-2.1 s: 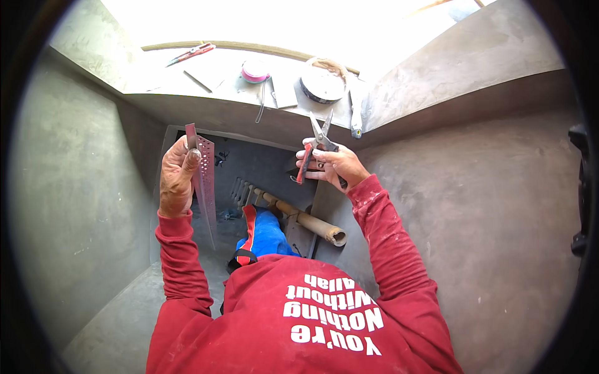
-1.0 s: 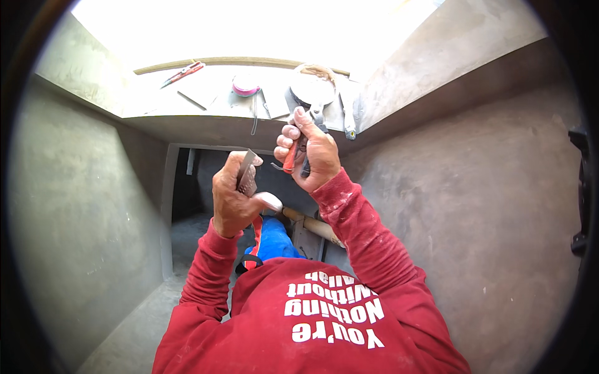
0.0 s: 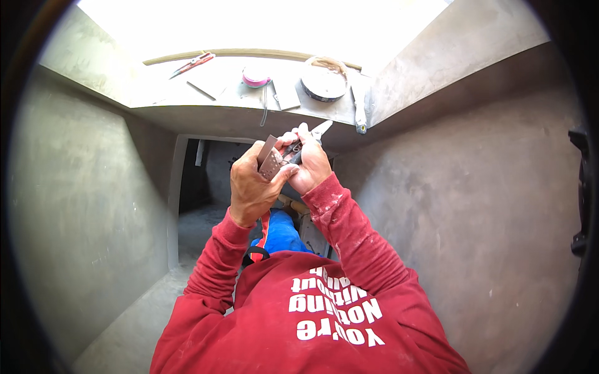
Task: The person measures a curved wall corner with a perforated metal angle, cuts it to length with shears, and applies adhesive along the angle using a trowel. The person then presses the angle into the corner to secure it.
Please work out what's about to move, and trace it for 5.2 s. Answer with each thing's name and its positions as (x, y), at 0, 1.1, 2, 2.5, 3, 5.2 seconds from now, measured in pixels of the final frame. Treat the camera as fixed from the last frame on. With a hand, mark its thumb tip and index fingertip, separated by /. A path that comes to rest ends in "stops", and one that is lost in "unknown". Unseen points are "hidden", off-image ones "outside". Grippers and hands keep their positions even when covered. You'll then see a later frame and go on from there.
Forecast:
perforated metal angle strip: (271, 165) (201, 206) (217, 150) (214, 141) (277, 104) (412, 291)
red and black handled shears: (299, 144) (280, 83) (289, 87) (289, 87) (289, 87) hidden
left hand: (293, 168)/(280, 153) (216, 180)/(206, 187) (54, 98)/(105, 63) unknown
right hand: (306, 122)/(298, 133) (279, 100)/(287, 87) (307, 189)/(308, 179) (302, 211)/(319, 184) (327, 174)/(326, 163) (405, 323)/(422, 303)

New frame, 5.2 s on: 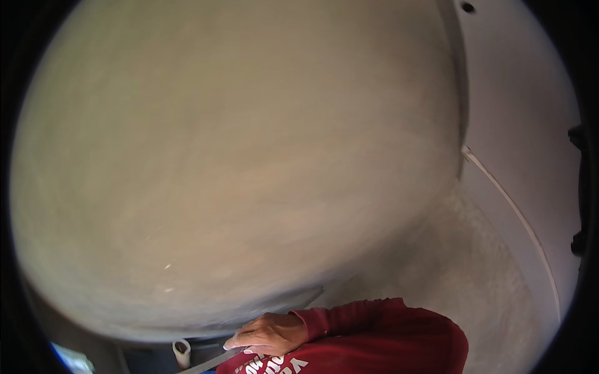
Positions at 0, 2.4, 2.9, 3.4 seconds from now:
perforated metal angle strip: (215, 361) hidden hidden (213, 298)
right hand: (252, 350)/(226, 343) (394, 226)/(391, 226) (395, 238)/(394, 239) (299, 316)/(301, 290)

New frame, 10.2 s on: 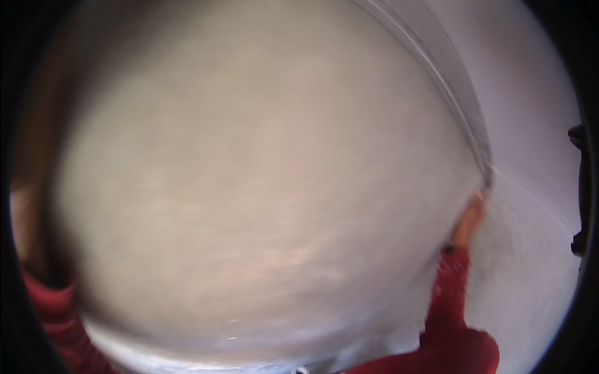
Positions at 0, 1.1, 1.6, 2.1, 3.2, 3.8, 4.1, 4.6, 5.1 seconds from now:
perforated metal angle strip: (432, 65) outside outside outside outside outside outside outside outside

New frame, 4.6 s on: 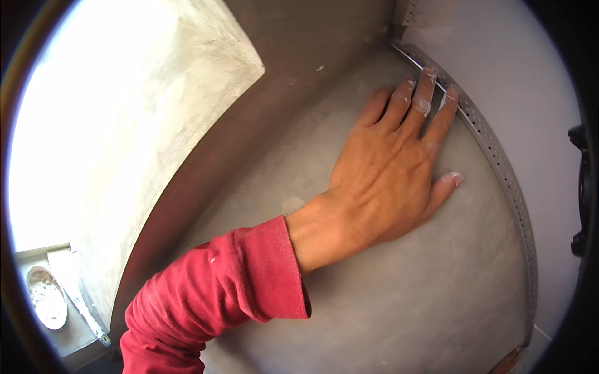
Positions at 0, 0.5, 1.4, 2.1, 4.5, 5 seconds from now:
perforated metal angle strip: (501, 164) (507, 167) (507, 165) (506, 172) (496, 201) (506, 209)
right hand: (517, 348)/(522, 348) (517, 350)/(524, 347) (517, 346)/(522, 346) (518, 347)/(523, 347) (516, 329)/(527, 323) (520, 329)/(529, 324)

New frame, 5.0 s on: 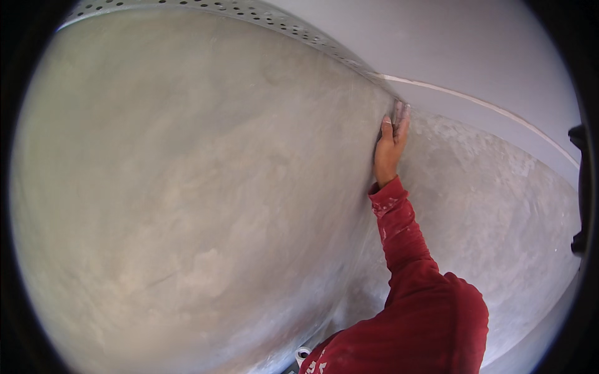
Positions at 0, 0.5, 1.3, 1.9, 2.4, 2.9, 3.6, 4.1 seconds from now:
perforated metal angle strip: (243, 11) outside (74, 186) outside outside outside hidden hidden
right hand: (389, 118)/(402, 104) (413, 145)/(420, 132) (438, 171)/(439, 159) unknown

